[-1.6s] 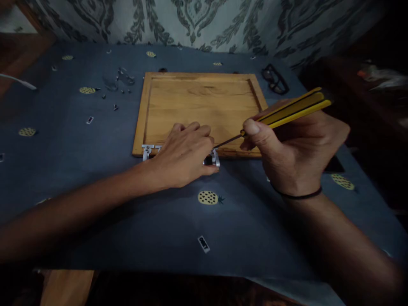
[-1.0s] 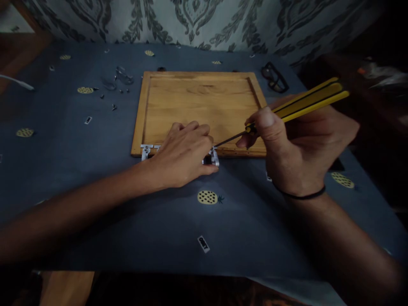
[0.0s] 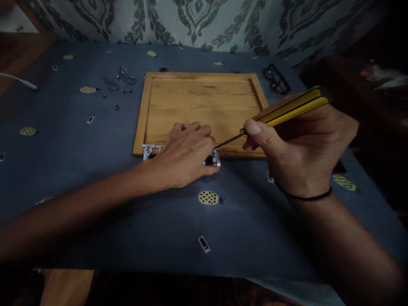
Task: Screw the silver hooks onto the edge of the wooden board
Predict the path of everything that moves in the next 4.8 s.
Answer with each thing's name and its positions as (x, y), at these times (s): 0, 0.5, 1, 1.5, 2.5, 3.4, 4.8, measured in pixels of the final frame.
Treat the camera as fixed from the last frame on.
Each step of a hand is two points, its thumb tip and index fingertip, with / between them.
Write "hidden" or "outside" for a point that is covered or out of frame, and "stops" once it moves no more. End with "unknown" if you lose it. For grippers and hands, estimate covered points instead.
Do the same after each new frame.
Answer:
yellow and black screwdriver: (280, 113) (291, 108) (282, 112) (279, 116) (284, 112) (278, 115) (301, 103)
right hand: (232, 122)/(251, 132) (255, 112)/(258, 126) (236, 125)/(248, 118) (232, 127)/(242, 131) (248, 119)/(245, 126) (233, 127)/(241, 131) (271, 106)/(262, 119)

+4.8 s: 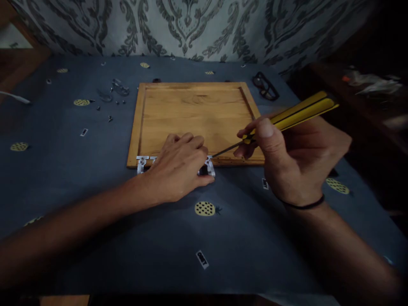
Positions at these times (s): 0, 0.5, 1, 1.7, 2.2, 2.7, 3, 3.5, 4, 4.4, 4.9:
yellow and black screwdriver: (284, 120) (268, 126) (264, 129) (272, 128) (265, 129) (265, 133) (265, 133) (264, 135) (261, 133) (269, 128) (270, 124)
right hand: (255, 122)/(249, 133) (238, 130)/(236, 139) (224, 138)/(234, 141) (247, 128)/(239, 140) (229, 136)/(235, 143) (221, 136)/(237, 151) (227, 141)/(234, 154) (223, 134)/(229, 156) (227, 150)/(231, 158) (234, 135)/(236, 136) (236, 129)/(238, 139)

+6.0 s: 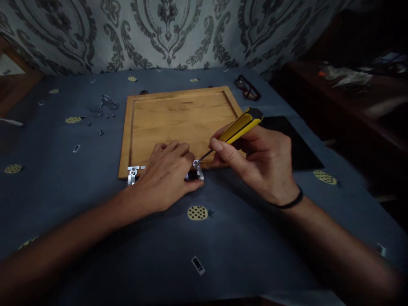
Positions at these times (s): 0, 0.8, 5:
left hand: (199, 180)/(190, 168) (128, 163)/(131, 168) (199, 232)/(205, 231)
right hand: (203, 147)/(211, 146) (205, 141)/(210, 144) (214, 142)/(222, 156)

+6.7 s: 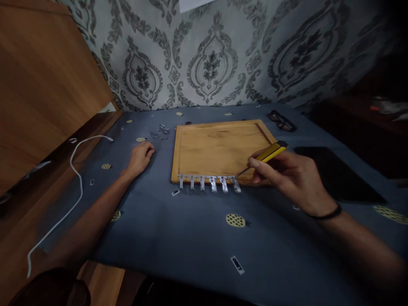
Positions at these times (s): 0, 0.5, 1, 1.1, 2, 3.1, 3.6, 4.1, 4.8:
yellow and black screwdriver: (265, 157) (262, 163) (263, 161) (263, 160) (277, 157) (277, 157) (272, 157) (270, 158) (276, 155)
small metal screw: hidden (155, 150) (156, 149) (154, 150) (236, 178) stops
left hand: (153, 150)/(154, 152) (152, 149)/(153, 148) (153, 148)/(153, 148) (156, 149)/(155, 148) (232, 175)/(235, 178) (234, 175)/(237, 174) (237, 196)/(225, 179) (243, 197)/(228, 181) (241, 194)/(229, 185)

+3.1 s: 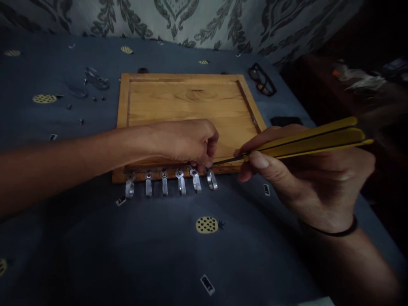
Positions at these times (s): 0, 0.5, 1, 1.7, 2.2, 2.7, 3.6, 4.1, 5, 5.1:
yellow and black screwdriver: (296, 144) (291, 147) (288, 150) (307, 146) (314, 145) (312, 153) (288, 142) (294, 148) (296, 151) (301, 151)
left hand: (206, 162)/(211, 162) (208, 193)/(193, 168) (214, 191)/(197, 169) (213, 187)/(198, 174) stops
right hand: (242, 154)/(242, 162) (239, 156)/(247, 164) (239, 170)/(244, 163) (257, 158)/(254, 157) (272, 149)/(259, 156) (257, 163)/(255, 167) (264, 156)/(247, 135) (272, 161)/(259, 137) (266, 153)/(278, 150) (267, 151)/(284, 149)

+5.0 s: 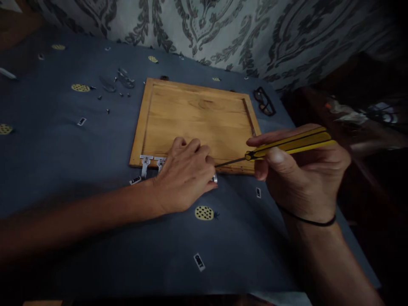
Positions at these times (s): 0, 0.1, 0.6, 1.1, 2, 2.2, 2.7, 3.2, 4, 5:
yellow and black screwdriver: (280, 147) (283, 147) (297, 137) (330, 141) (309, 139) (311, 145) (314, 150) (299, 146) (339, 146) (305, 148)
left hand: (215, 182)/(202, 170) (214, 182)/(202, 170) (211, 180)/(205, 165) (214, 179)/(209, 165) (214, 179)/(207, 164) (215, 178)/(206, 166) (215, 178)/(210, 166) (215, 177)/(211, 166) (217, 180)/(208, 165) (215, 179)/(211, 164)
right hand: (261, 147)/(269, 146) (261, 146)/(273, 147) (307, 138)/(264, 137) (315, 152)/(320, 151) (305, 144)/(297, 148) (306, 151)/(302, 153) (305, 158)/(310, 158) (288, 151)/(294, 163) (378, 134)/(305, 153) (286, 146)/(312, 157)

